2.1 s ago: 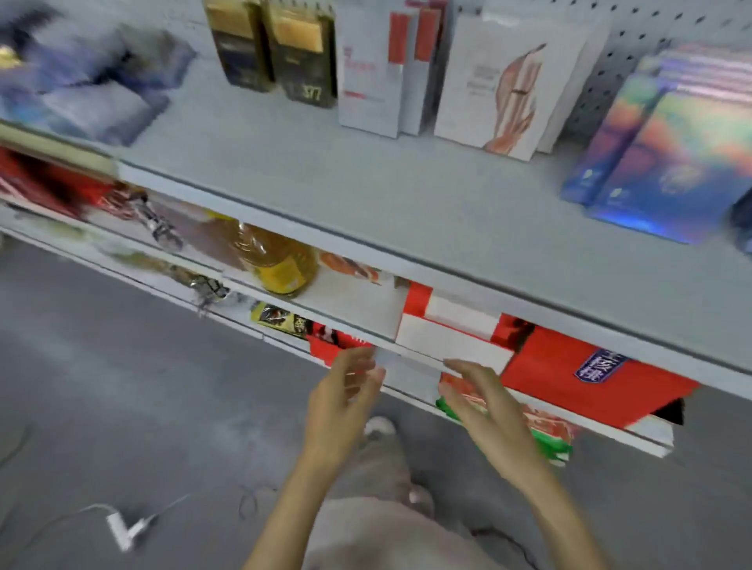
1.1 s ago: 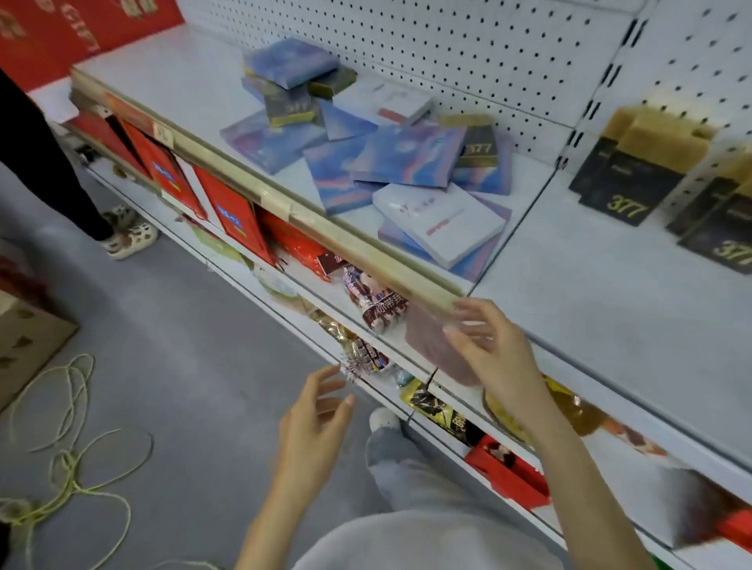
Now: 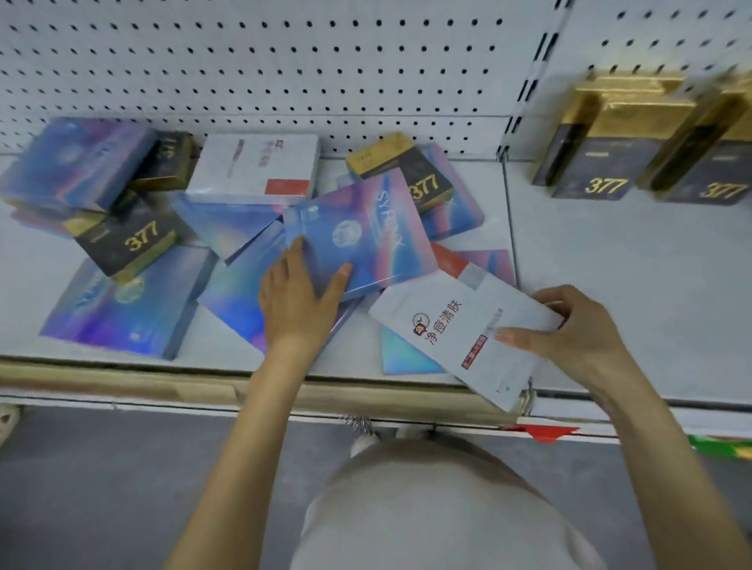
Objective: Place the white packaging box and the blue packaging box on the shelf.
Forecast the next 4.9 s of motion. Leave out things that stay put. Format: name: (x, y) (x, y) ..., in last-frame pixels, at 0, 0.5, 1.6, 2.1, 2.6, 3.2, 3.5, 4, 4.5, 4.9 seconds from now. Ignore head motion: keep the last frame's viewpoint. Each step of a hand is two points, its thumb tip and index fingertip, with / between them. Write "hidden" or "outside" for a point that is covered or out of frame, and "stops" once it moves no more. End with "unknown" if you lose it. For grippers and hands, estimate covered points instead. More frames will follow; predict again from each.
white box with red corner label: (464, 327) (554, 287) (555, 332) outside outside outside outside outside stops
blue holographic SYRINX box: (358, 235) (360, 254) (360, 246) (667, 336) outside outside outside outside outside outside
left hand: (344, 263)/(297, 235) (354, 289)/(307, 257) (316, 237)/(305, 235) (576, 315)/(549, 309) outside outside outside outside outside outside
right hand: (496, 332)/(525, 303) (587, 322)/(591, 323) (587, 386)/(586, 371) outside outside outside outside outside outside outside

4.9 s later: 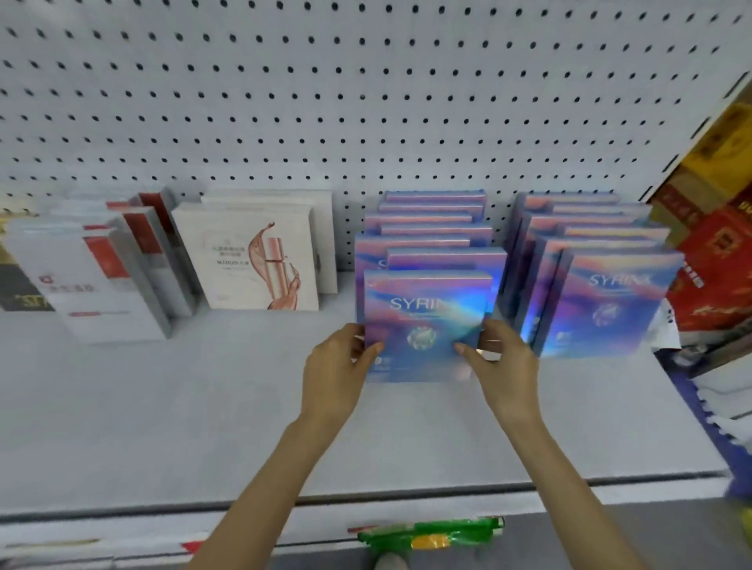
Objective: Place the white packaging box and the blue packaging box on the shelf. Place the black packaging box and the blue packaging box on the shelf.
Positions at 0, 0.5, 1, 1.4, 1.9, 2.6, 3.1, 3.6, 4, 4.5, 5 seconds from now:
blue holographic SYRINX box: (424, 327) (426, 314) (438, 306) stops
left hand: (378, 344)/(370, 342) (380, 330)/(367, 329) (157, 540)/(144, 510) outside outside outside outside outside outside outside outside
right hand: (457, 346)/(471, 327) (463, 330)/(481, 321) (248, 474)/(260, 439) outside outside outside outside outside outside outside outside

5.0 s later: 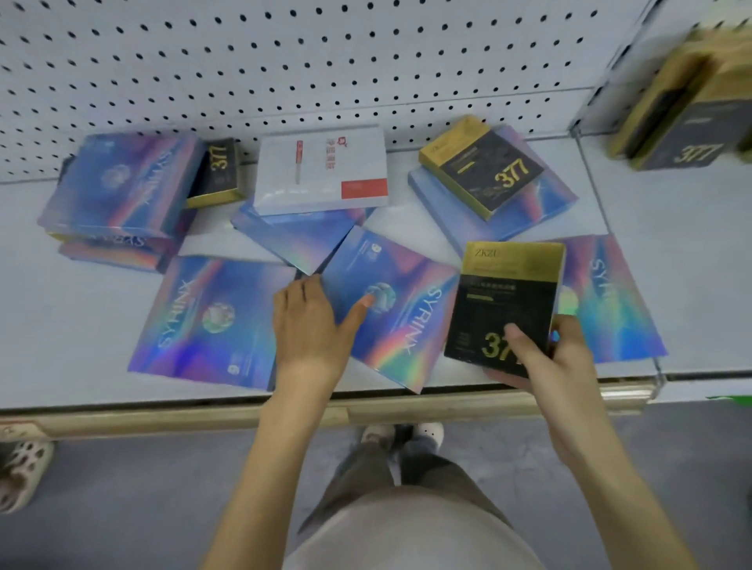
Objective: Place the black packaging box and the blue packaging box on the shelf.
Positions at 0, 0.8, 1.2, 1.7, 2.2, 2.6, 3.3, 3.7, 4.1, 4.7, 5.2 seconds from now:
black and gold 377 box: (505, 306) (516, 320) (525, 324) outside (713, 124) (707, 129) stops
blue holographic SYRINX box: (388, 306) (389, 304) (384, 301) (560, 193) (673, 219) outside outside outside outside outside outside
left hand: (365, 292)/(317, 274) (359, 274)/(354, 270) (347, 254)/(351, 252) (495, 195)/(490, 169) (594, 251)/(555, 239) (672, 304)/(620, 278) outside outside outside outside outside
right hand: (508, 323)/(523, 306) (522, 336)/(533, 330) (528, 344)/(538, 323) outside (728, 130)/outside outside outside outside outside outside outside

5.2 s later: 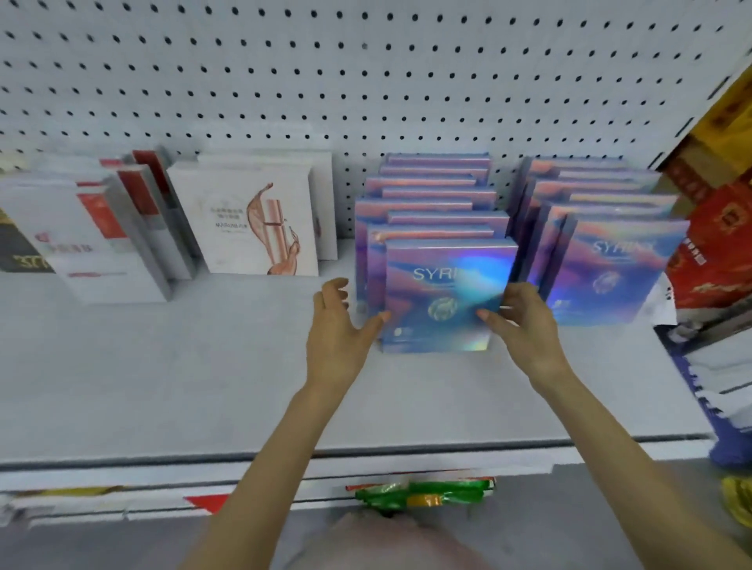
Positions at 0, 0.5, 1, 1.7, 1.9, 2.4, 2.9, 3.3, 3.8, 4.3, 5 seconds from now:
left hand: (387, 309)/(348, 280) (400, 329)/(369, 312) (292, 483)/(259, 456) outside outside outside outside outside outside outside outside
right hand: (478, 312)/(497, 296) (480, 336)/(490, 328) (375, 421)/(377, 384) outside outside outside outside outside outside outside outside

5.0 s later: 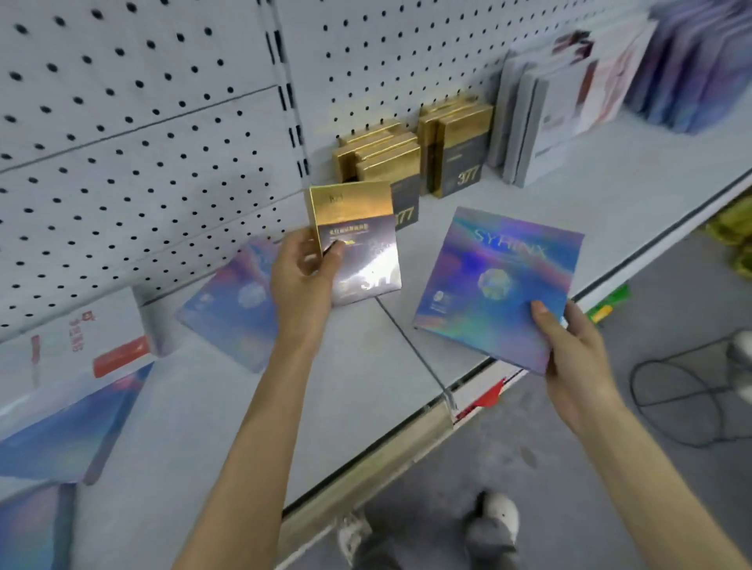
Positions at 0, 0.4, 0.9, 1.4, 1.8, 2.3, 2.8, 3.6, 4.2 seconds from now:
blue holographic SYRINX box: (498, 288) (638, 224) (608, 195) (584, 185) (584, 178) (601, 183) outside outside outside
black and gold 377 box: (356, 241) (475, 217) (478, 180) (464, 165) (456, 164) stops
left hand: (343, 245)/(332, 230) (467, 228)/(452, 215) (473, 190)/(460, 177) (459, 171)/(436, 155) (453, 172)/(432, 160) (541, 195)/(540, 191) outside outside outside/(748, 64)
right hand: (536, 303)/(532, 286) (705, 231)/(658, 227) (644, 197)/(641, 185) (619, 184)/(615, 170) (617, 177)/(617, 164) (639, 178)/(627, 173) outside outside outside

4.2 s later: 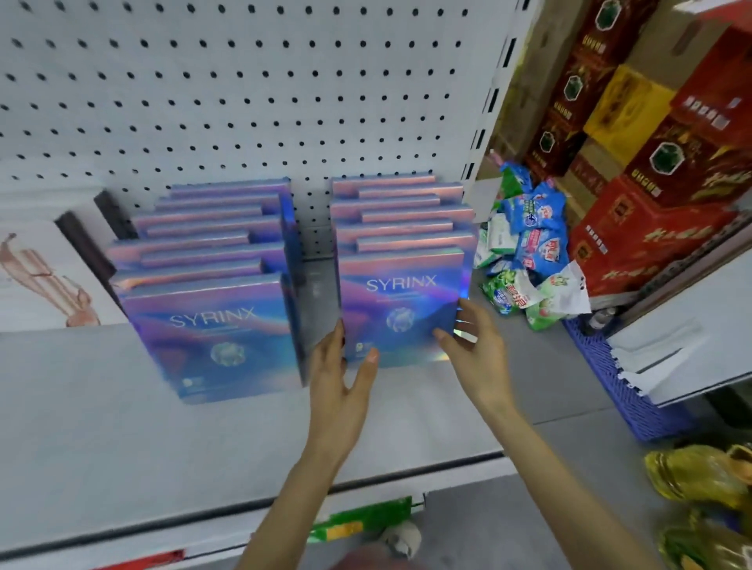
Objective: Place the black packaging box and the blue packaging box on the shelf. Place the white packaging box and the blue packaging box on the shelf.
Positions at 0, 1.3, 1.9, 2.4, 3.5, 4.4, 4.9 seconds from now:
right hand: (437, 331)/(452, 300) outside outside outside outside outside outside

